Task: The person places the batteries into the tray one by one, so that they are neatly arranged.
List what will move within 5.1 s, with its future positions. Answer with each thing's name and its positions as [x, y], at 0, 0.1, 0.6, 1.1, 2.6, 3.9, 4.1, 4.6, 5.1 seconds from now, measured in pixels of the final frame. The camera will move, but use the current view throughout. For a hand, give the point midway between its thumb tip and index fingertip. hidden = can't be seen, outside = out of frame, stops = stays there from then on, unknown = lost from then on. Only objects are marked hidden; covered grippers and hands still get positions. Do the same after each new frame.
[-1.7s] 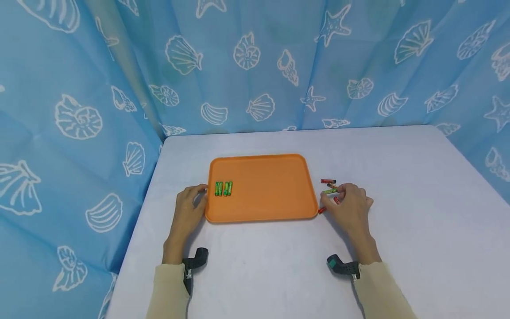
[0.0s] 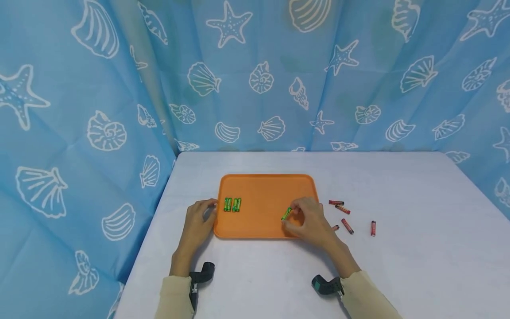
green battery: [287, 214] [286, 213] [264, 209] [253, 205] [243, 203] [248, 203] stops
right hand: [290, 214] [290, 214] [267, 210] [256, 205] [248, 202] [316, 217] [328, 221] [336, 227] [335, 227]

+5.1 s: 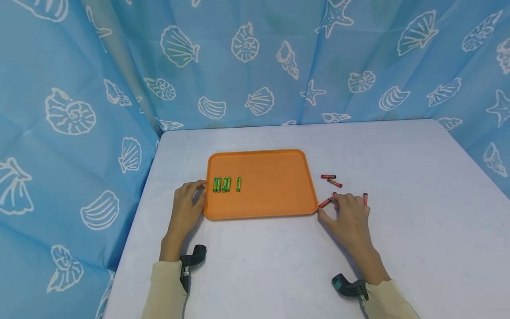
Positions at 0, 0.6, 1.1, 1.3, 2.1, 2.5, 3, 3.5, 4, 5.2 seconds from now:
red battery: [324, 203] [323, 198] [295, 190] [285, 190] [264, 188] [250, 186] [244, 184] stops
right hand: [327, 204] [325, 201] [297, 192] [288, 190] [267, 188] [253, 187] [248, 185] [245, 184] [246, 184] [309, 194]

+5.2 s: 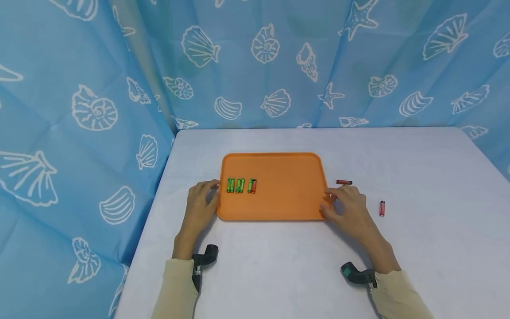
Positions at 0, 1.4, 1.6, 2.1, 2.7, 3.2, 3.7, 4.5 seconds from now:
red battery: hidden [339, 206] [339, 208] [327, 199] [299, 195] [294, 196] [279, 191] [265, 189]
right hand: [324, 199] [340, 206] [341, 208] [329, 200] [301, 198] [296, 198] [281, 192] [269, 189]

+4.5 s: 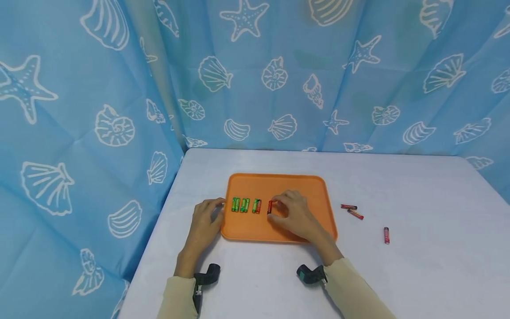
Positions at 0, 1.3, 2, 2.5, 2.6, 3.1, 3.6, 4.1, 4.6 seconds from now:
red battery: [386, 235] [386, 235] [386, 235] [386, 235] [386, 235] [387, 232] [386, 233] [362, 228] [334, 217]
right hand: [273, 207] [278, 211] [325, 223] [360, 228] [365, 229] [383, 231] [385, 232] [362, 228] [334, 217]

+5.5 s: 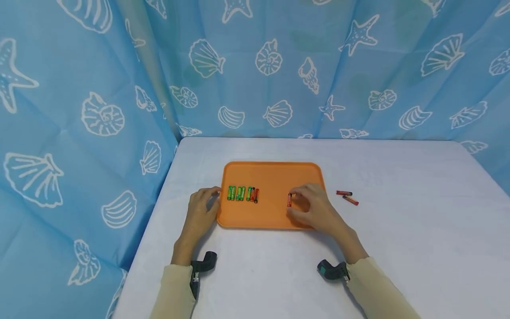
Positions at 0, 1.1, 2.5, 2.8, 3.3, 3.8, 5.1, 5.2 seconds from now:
red battery: [289, 200] [263, 194] stops
red and black battery: [344, 192] [344, 192] [344, 192] [344, 192] [346, 192] [334, 188] [275, 194] [272, 193]
right hand: [291, 202] [265, 195] [341, 191] [346, 193] [347, 193] [335, 190] [277, 196] [275, 195]

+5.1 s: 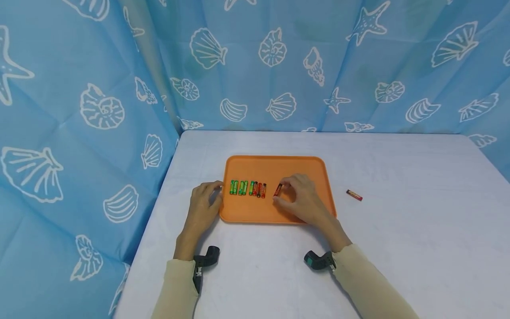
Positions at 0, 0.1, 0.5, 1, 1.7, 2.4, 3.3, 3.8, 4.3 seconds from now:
red and black battery: [278, 190] [275, 189] [271, 189] [267, 190] stops
right hand: [280, 191] [278, 190] [274, 192] [270, 191] [278, 187] [325, 187] [354, 196] [350, 201] [357, 201]

